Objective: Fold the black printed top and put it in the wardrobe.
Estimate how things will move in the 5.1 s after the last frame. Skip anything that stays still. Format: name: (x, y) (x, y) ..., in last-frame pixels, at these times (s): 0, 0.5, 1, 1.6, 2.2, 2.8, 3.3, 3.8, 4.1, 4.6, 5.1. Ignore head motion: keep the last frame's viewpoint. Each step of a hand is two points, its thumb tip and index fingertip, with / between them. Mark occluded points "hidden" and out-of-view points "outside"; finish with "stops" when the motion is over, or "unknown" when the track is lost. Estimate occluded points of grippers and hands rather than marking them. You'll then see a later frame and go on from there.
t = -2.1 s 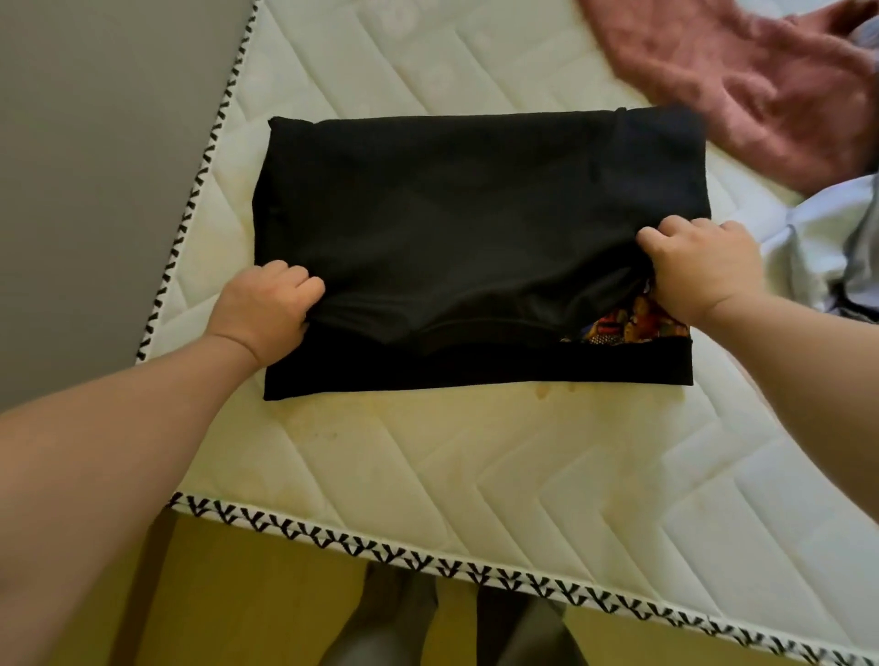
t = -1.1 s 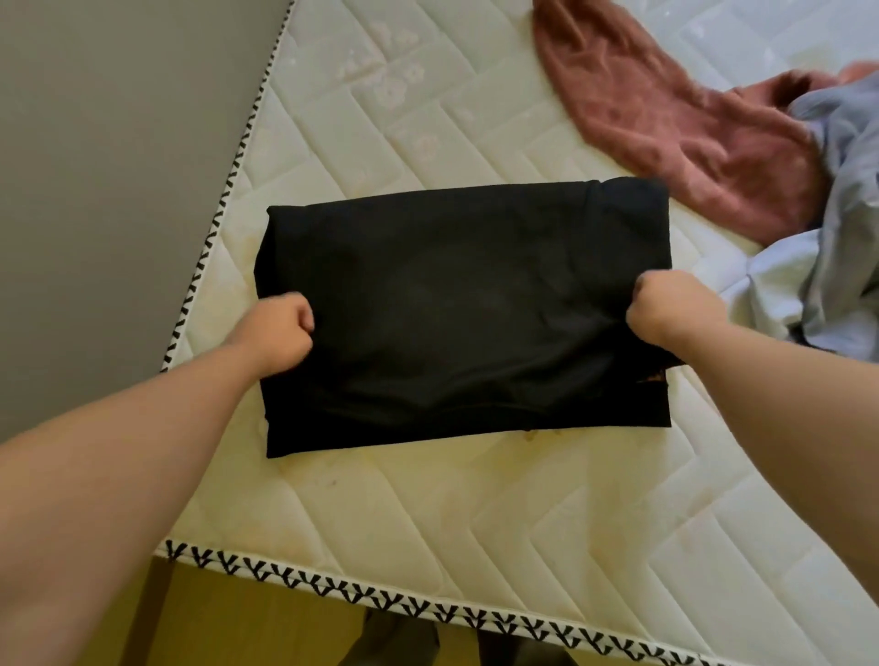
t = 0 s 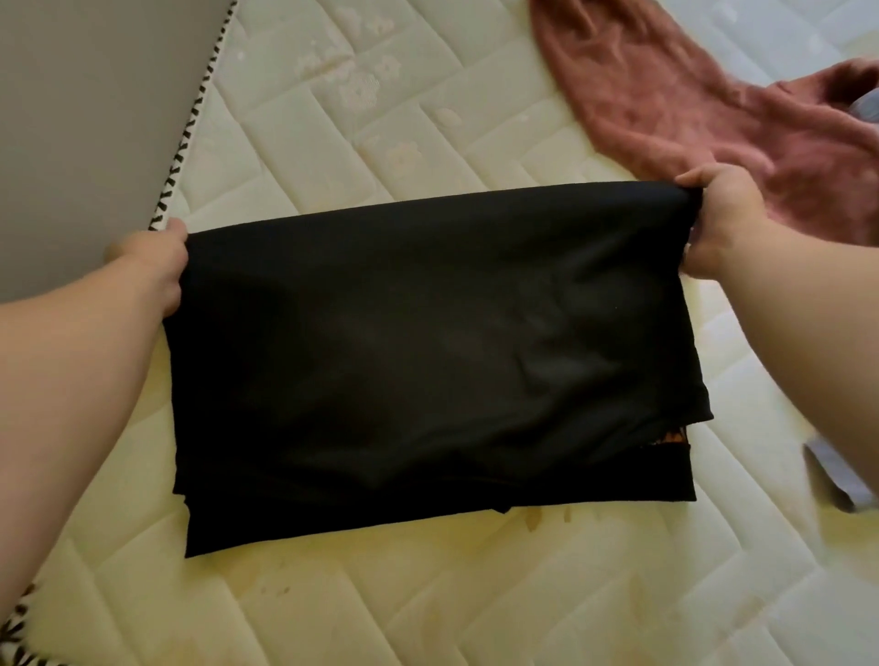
left hand: (183, 218)/(178, 241) (177, 209)/(182, 232) (196, 254)/(187, 229) (171, 235)/(155, 250) (186, 232)/(206, 231) (172, 251)/(176, 243) unknown
right hand: (670, 188)/(663, 189) (668, 169)/(644, 189) (683, 200)/(664, 196) (658, 196)/(653, 191) (656, 187)/(653, 209) (657, 178)/(664, 200) unknown

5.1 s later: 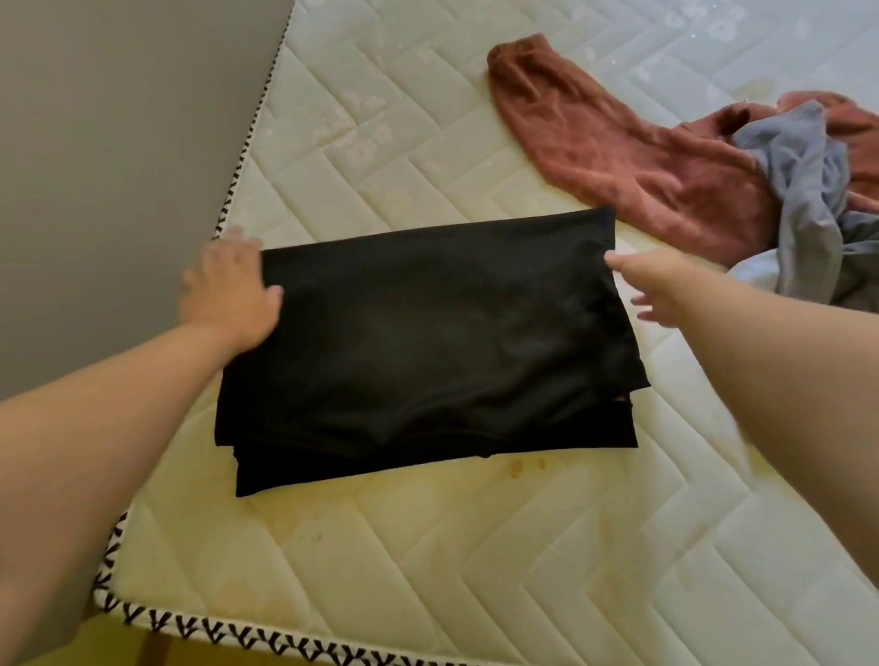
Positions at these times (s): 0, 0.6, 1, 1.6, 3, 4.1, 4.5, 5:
black printed top: (431, 343) (432, 344) (505, 361) (531, 457) (509, 458) (527, 439) (522, 436) (505, 440)
left hand: (276, 290)/(251, 244) (480, 418)/(462, 365) (555, 444)/(519, 382) (406, 352)/(470, 371) (417, 364)/(413, 364) (527, 385)/(524, 338) (507, 407)/(488, 356) (441, 490)/(401, 503)
right hand: (602, 249)/(621, 261) (609, 335)/(612, 353) (686, 302)/(694, 311) (458, 572)/(448, 521) (536, 292)/(557, 330) (523, 467)/(558, 422) (468, 561)/(489, 507) (570, 482)/(608, 458)

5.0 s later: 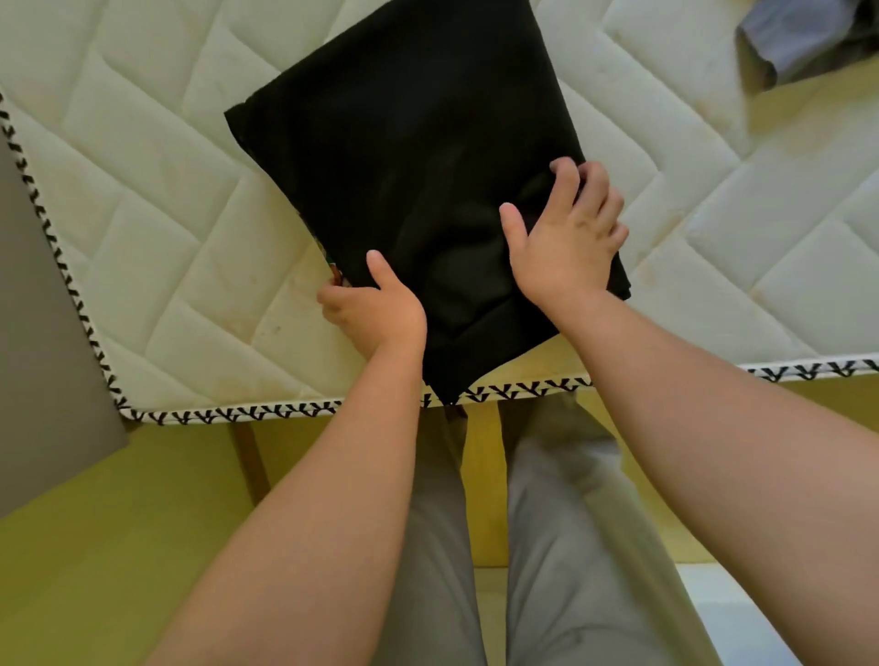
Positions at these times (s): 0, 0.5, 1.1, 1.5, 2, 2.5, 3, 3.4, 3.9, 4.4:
black printed top: (429, 178) (427, 182) (442, 195) (434, 188) (515, 304) (502, 303) (489, 293) (525, 365) hidden hidden
left hand: (369, 254)/(338, 278) (366, 272)/(374, 300) (352, 254)/(338, 248) (323, 256)/(336, 239) (414, 354)/(398, 299) (467, 316)/(454, 253) (464, 311)/(396, 258) (464, 395)/(464, 403) unknown
right hand: (511, 207)/(559, 167) (566, 186)/(593, 206) (528, 115)/(537, 102) (583, 13)/(524, 88) (592, 239)/(572, 168) (520, 235)/(529, 182) (511, 248)/(530, 185) (601, 270)/(619, 313) unknown

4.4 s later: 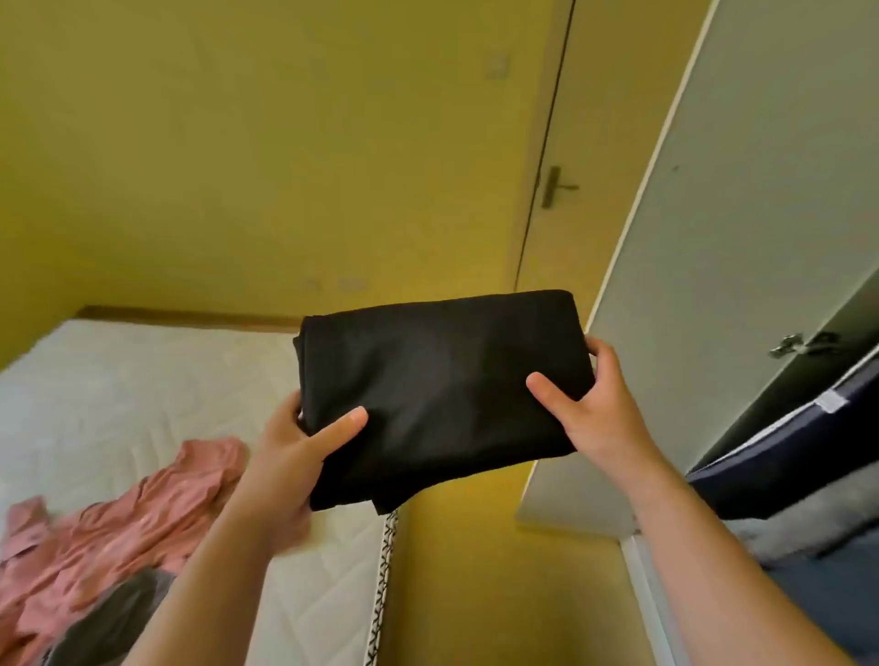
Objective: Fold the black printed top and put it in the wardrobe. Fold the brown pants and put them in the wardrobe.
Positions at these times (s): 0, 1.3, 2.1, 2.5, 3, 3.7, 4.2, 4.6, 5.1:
black printed top: (442, 389) outside outside outside outside outside hidden hidden hidden
left hand: (373, 411)/(350, 392) outside outside outside outside outside (428, 260)/(408, 291) (322, 417)/(316, 443) (238, 580)/(242, 601)
right hand: (529, 375)/(566, 336) outside outside outside outside outside (452, 214)/(475, 230) (336, 371)/(356, 373) (282, 475)/(295, 481)

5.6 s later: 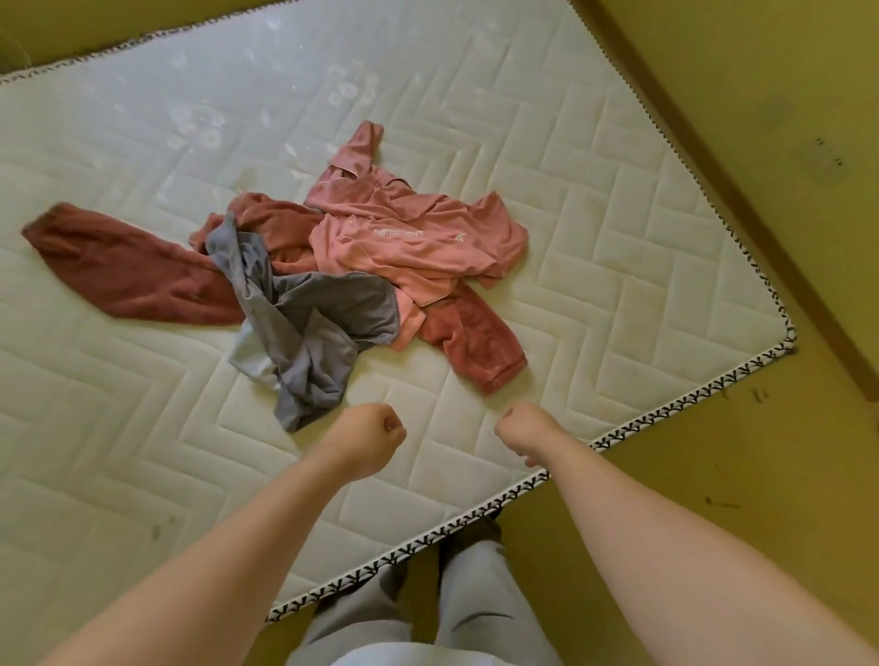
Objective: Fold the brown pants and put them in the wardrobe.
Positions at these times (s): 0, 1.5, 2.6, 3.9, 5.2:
reddish-brown fleece pants: (220, 275) (265, 244) (241, 388) (519, 378) hidden
left hand: (401, 428)/(399, 436) (401, 378)/(405, 392) outside (412, 247)/(460, 190) unknown
right hand: (505, 426)/(503, 430) (435, 332)/(430, 339) (114, 354)/(20, 310) outside/(496, 492) unknown

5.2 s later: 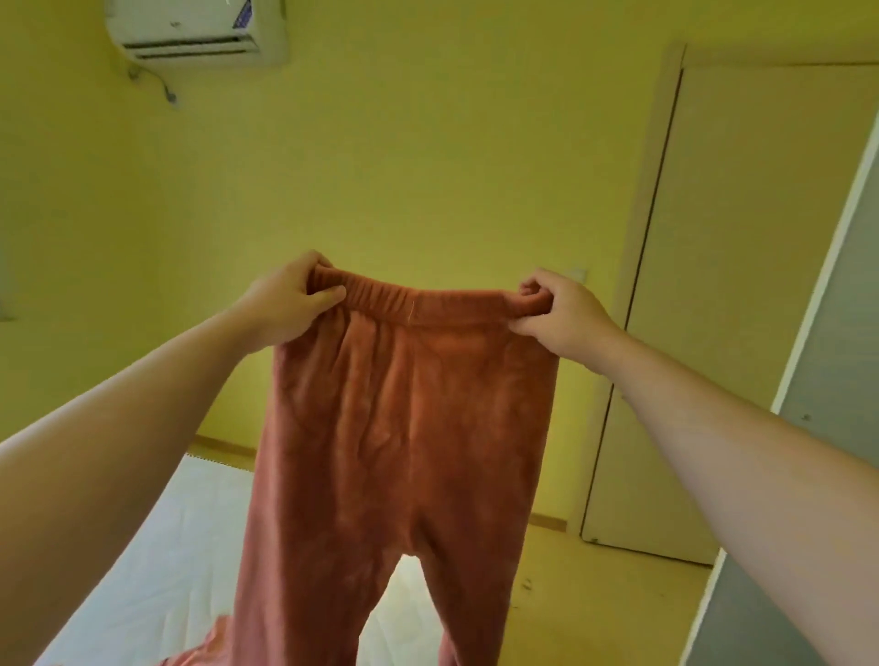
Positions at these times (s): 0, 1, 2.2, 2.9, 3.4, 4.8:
reddish-brown fleece pants: (405, 474) (529, 446) (502, 430) (485, 419) (477, 375) (481, 304)
left hand: (342, 288)/(335, 281) (516, 259)/(522, 243) (491, 269)/(499, 244) (451, 271)/(454, 267) (445, 284)/(456, 279) (443, 249)/(455, 239)
right hand: (507, 322)/(518, 305) (618, 290)/(574, 286) (574, 315)/(568, 296) (520, 287)/(528, 257) (498, 296)/(497, 288) (483, 241)/(487, 237)

